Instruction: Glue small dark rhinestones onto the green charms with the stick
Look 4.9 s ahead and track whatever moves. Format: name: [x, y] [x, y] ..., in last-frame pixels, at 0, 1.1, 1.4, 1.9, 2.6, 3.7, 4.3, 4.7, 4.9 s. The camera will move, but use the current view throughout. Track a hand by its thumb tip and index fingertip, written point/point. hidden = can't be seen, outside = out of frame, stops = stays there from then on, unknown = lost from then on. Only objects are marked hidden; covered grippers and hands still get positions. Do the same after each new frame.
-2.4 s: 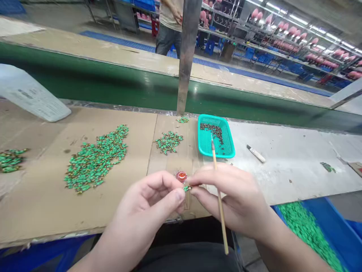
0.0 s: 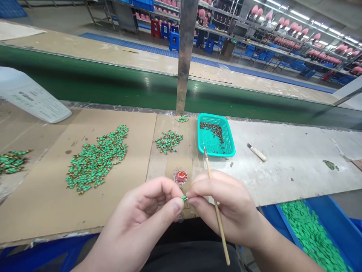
thin wooden brush: [216, 204] [232, 198] [232, 197] [239, 193] [240, 194] [221, 169] [215, 169] stops
green charm: [184, 199] [151, 163] hidden hidden hidden hidden hidden hidden hidden
green charm: hidden hidden hidden hidden hidden [157, 186] [165, 189] [163, 191] [165, 187]
left hand: [184, 194]/[180, 211] [154, 162]/[150, 168] [163, 143]/[159, 139] [128, 129]/[124, 125] [137, 122]/[133, 118] [164, 190]/[157, 183] [171, 194]/[161, 194] [169, 194]/[159, 196] [173, 193]/[164, 193]
right hand: [190, 198]/[190, 209] [211, 187]/[210, 196] [214, 192]/[211, 196] [231, 187]/[214, 191] [224, 178]/[210, 183] [206, 171]/[203, 172] [199, 169]/[201, 173] [194, 171]/[199, 173] [196, 171]/[200, 173]

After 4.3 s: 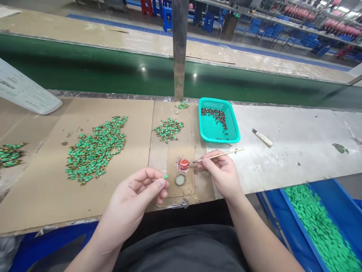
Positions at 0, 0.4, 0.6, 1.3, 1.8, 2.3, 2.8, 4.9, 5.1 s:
thin wooden brush: [218, 156] [214, 156] [215, 156] [227, 177] [228, 178] [236, 179] [234, 180] [219, 119] [232, 123]
green charm: [166, 177] [164, 179] [166, 176] [174, 193] [176, 194] [173, 198] [173, 202] [157, 185] [161, 186]
left hand: [173, 182]/[163, 182] [170, 182]/[160, 184] [174, 181]/[165, 181] [181, 193]/[170, 203] [179, 193]/[172, 204] [175, 194]/[171, 205] [176, 198]/[171, 208] [158, 177]/[152, 192] [158, 181]/[155, 193]
right hand: [201, 157]/[203, 161] [196, 158]/[201, 160] [198, 158]/[202, 160] [197, 187]/[200, 186] [195, 192]/[196, 190] [200, 194]/[203, 191] [196, 197]/[199, 194] [209, 124]/[211, 119] [216, 125]/[216, 129]

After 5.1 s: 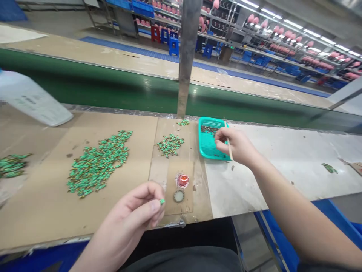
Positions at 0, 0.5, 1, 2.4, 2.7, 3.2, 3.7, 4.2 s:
thin wooden brush: [228, 141] [222, 194] [222, 207] [227, 219] [226, 222] [222, 219] [220, 213] [222, 217]
green charm: [162, 202] [177, 201] [181, 207] [183, 214] [184, 215] [184, 211] [183, 207] [182, 209]
small dark rhinestone: hidden [190, 196] [185, 206] [189, 214] [188, 214] [187, 211] [186, 206] [185, 208]
left hand: [161, 196]/[156, 209] [179, 197]/[174, 209] [182, 202]/[176, 219] [171, 215]/[178, 220] [169, 218]/[179, 220] [172, 213]/[181, 217] [175, 208]/[180, 217] [187, 209]/[178, 222]
right hand: [214, 143]/[214, 146] [188, 200]/[188, 199] [186, 206]/[186, 214] [185, 219]/[186, 222] [185, 218]/[188, 224] [185, 214]/[187, 222] [183, 208]/[188, 217] [183, 210]/[187, 218]

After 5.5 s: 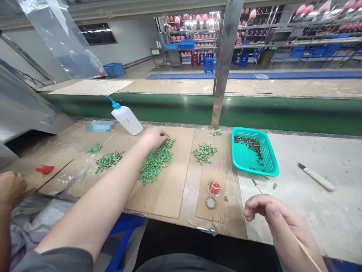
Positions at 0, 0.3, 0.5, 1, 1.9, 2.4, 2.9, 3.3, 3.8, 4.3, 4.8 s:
thin wooden brush: [287, 228] [282, 216] [277, 210] [253, 184] [251, 184] [255, 195] [261, 201] [265, 205] [262, 205] [265, 206] [309, 199]
green charm: hidden hidden hidden [195, 183] [206, 197] [213, 204] [215, 211] [215, 212] [214, 212] [214, 212] [205, 208]
left hand: [170, 139]/[167, 136] [174, 138]/[170, 138] [178, 134]/[169, 139] [196, 183]/[195, 189] [210, 204]/[202, 202] [219, 206]/[214, 209] [218, 208]/[214, 216] [218, 209]/[216, 217] [221, 209]/[216, 219] [220, 209]/[216, 219] [209, 203]/[205, 211]
right hand: [267, 201]/[249, 213] [278, 194]/[247, 197] [267, 186]/[244, 191] [240, 180]/[233, 186] [230, 182]/[234, 184] [240, 193]/[242, 199] [238, 202]/[241, 206] [236, 208]/[239, 209] [238, 206]/[240, 208] [236, 210]/[239, 209] [277, 188]/[273, 189]

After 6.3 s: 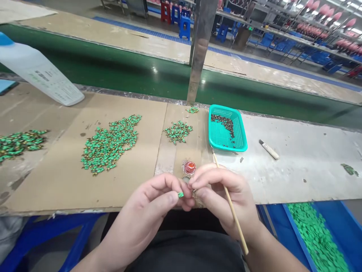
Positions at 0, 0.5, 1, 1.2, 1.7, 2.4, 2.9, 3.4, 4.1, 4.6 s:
thin wooden brush: [228, 199] [222, 207] [220, 210] [217, 210] [227, 213] [226, 217] [225, 217] [225, 216] [222, 213] [226, 205]
green charm: [181, 195] [184, 198] [183, 199] [183, 198] [186, 199] [188, 206] [187, 201] [185, 198] [186, 197] [189, 180]
small dark rhinestone: [194, 192] [187, 198] [186, 199] [187, 199] [190, 199] [192, 206] [191, 201] [189, 197] [189, 197] hidden
left hand: [187, 192]/[184, 203] [188, 194]/[185, 206] [189, 197]/[185, 206] [192, 198]/[184, 205] [190, 198]/[183, 210] [177, 207]/[185, 211] [180, 201]/[185, 209] [183, 193]/[183, 206] [179, 193]/[183, 202] [178, 175]/[183, 184]
right hand: [192, 193]/[191, 199] [188, 199]/[183, 203] [188, 202]/[182, 207] [189, 199]/[180, 206] [189, 199]/[188, 203] [189, 209]/[188, 211] [188, 203]/[188, 206] [187, 198]/[188, 203] [189, 198]/[187, 202] [201, 184]/[196, 189]

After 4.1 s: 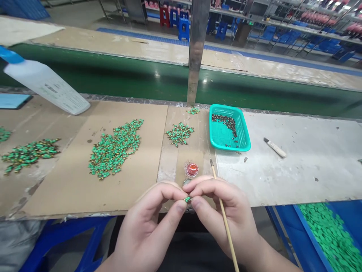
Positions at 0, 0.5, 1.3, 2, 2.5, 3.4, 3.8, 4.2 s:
thin wooden brush: [224, 216] [228, 207] [256, 201] [266, 199] [253, 169] [224, 159] [222, 160] [238, 167]
green charm: [187, 199] [191, 182] hidden hidden hidden hidden hidden hidden
green charm: hidden hidden hidden hidden hidden [172, 179] [174, 184] [178, 185]
left hand: [181, 196]/[185, 205] [180, 177]/[185, 185] [138, 121]/[133, 117] [137, 120]/[133, 115] [136, 113]/[133, 110] [176, 186]/[166, 179] [180, 190]/[167, 187] [184, 186]/[178, 188]
right hand: [190, 200]/[188, 205] [202, 186]/[198, 191] [228, 185]/[222, 191] [254, 171]/[223, 175] [231, 164]/[223, 163] [213, 159]/[212, 162] [207, 160]/[210, 163] [215, 168]/[216, 172]

